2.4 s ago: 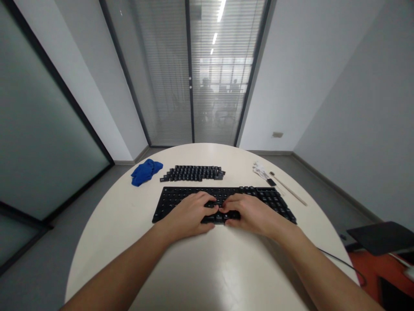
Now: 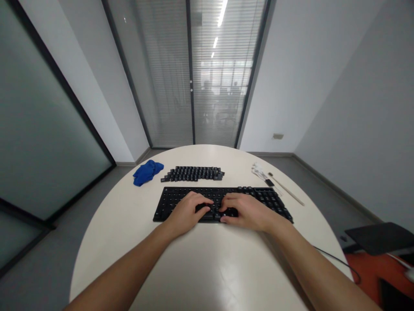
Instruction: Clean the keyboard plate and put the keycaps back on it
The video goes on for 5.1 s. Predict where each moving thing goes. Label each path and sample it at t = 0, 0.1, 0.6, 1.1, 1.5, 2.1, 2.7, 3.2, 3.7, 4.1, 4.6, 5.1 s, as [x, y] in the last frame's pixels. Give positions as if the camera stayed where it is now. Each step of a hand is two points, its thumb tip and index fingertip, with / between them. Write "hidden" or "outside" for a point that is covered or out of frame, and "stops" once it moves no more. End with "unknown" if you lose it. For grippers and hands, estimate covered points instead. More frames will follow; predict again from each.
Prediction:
black keycap: hidden hidden hidden hidden hidden hidden hidden hidden hidden [195, 179] [196, 179] [205, 184]
left hand: [209, 206]/[214, 203] [209, 207]/[214, 204] [210, 210]/[216, 206] [211, 210]/[217, 209] [209, 210]/[212, 204] [208, 221]/[212, 212] [207, 224]/[212, 211] [207, 225]/[212, 213] [198, 196]/[199, 193] [193, 182]/[195, 179] [195, 180]/[197, 179] [204, 186]/[206, 184]
right hand: [222, 219]/[221, 214] [222, 219]/[221, 214] [222, 218]/[221, 214] [221, 215]/[218, 212] [221, 215]/[215, 212] stops

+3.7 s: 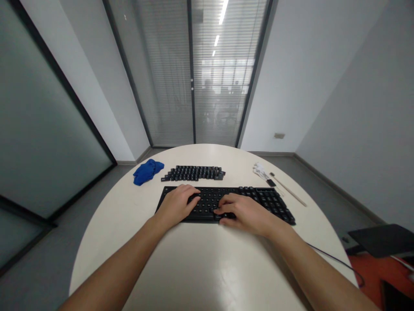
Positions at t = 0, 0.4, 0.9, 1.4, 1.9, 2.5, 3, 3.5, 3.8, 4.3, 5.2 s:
black keycap: hidden [196, 179] [196, 179] [206, 184] [208, 206] [209, 209] [210, 210] hidden hidden hidden hidden
left hand: [199, 196]/[200, 194] [193, 182]/[195, 179] [196, 180]/[197, 179] [204, 187]/[207, 185] [205, 208]/[208, 205] [206, 210]/[209, 209] [206, 213]/[210, 212] [202, 223]/[207, 215] [203, 218]/[207, 215] [204, 218]/[208, 214] [190, 180]/[192, 177]

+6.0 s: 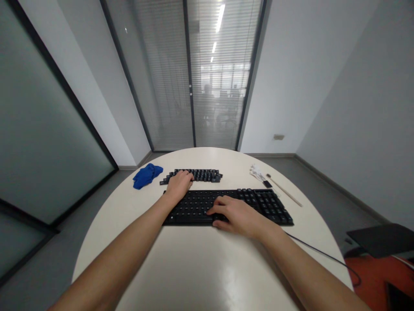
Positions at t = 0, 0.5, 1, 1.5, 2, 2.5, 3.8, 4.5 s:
black keycap: [192, 181] [202, 206] [204, 211] [203, 211] [204, 212] [206, 212] [203, 213] [203, 213]
left hand: [191, 183]/[194, 181] [201, 208]/[204, 203] [201, 213]/[205, 211] [200, 213]/[204, 210] [201, 214]/[206, 212] [202, 214]/[208, 212] [197, 222]/[202, 219] [198, 221]/[201, 219]

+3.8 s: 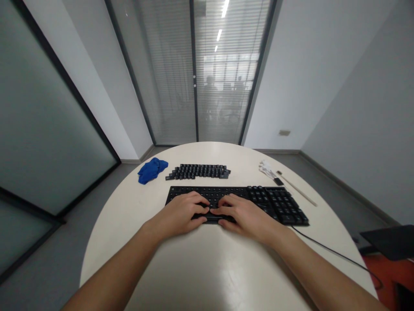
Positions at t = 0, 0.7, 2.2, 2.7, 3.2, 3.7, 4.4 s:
black keycap: hidden hidden [196, 176] [208, 197] [208, 207] [205, 208] [205, 209]
left hand: [205, 219]/[210, 216] [206, 218]/[209, 217] [194, 178]/[197, 179] [204, 197]/[209, 196] [204, 207]/[210, 206] [202, 209]/[206, 208] [202, 209]/[207, 209]

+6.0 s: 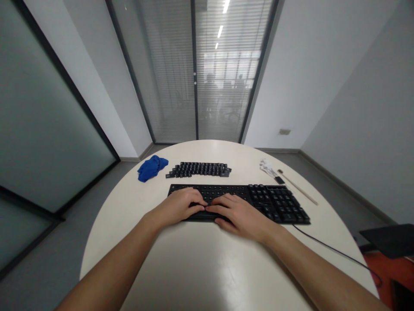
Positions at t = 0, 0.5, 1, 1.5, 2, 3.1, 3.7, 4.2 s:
black keycap: hidden hidden hidden hidden hidden [191, 173] [201, 203] [201, 207]
left hand: [205, 207]/[209, 207] [203, 202]/[207, 201] [202, 201]/[204, 191] [202, 201]/[204, 189] [201, 197]/[202, 187] [190, 175]/[192, 175] [198, 204]/[203, 202] [198, 208]/[201, 205]

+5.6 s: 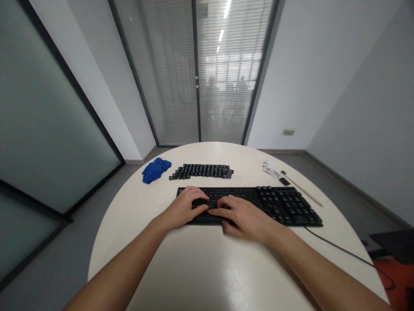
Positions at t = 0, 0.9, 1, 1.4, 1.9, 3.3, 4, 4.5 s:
black keycap: hidden hidden hidden [188, 178] [190, 178] [200, 183] [215, 204] [213, 207]
left hand: [207, 206]/[210, 200] [204, 205]/[203, 185] [201, 197]/[200, 183] [188, 184]/[190, 173] [191, 187]/[192, 174] [194, 186]/[202, 188] [212, 206]/[215, 201] [203, 202]/[210, 197]
right hand: [225, 222]/[210, 214] [226, 223]/[209, 215] [226, 223]/[210, 215] [225, 221]/[209, 214] [226, 222]/[209, 214] [222, 223]/[210, 212] [217, 209]/[216, 203] [215, 212]/[214, 206]

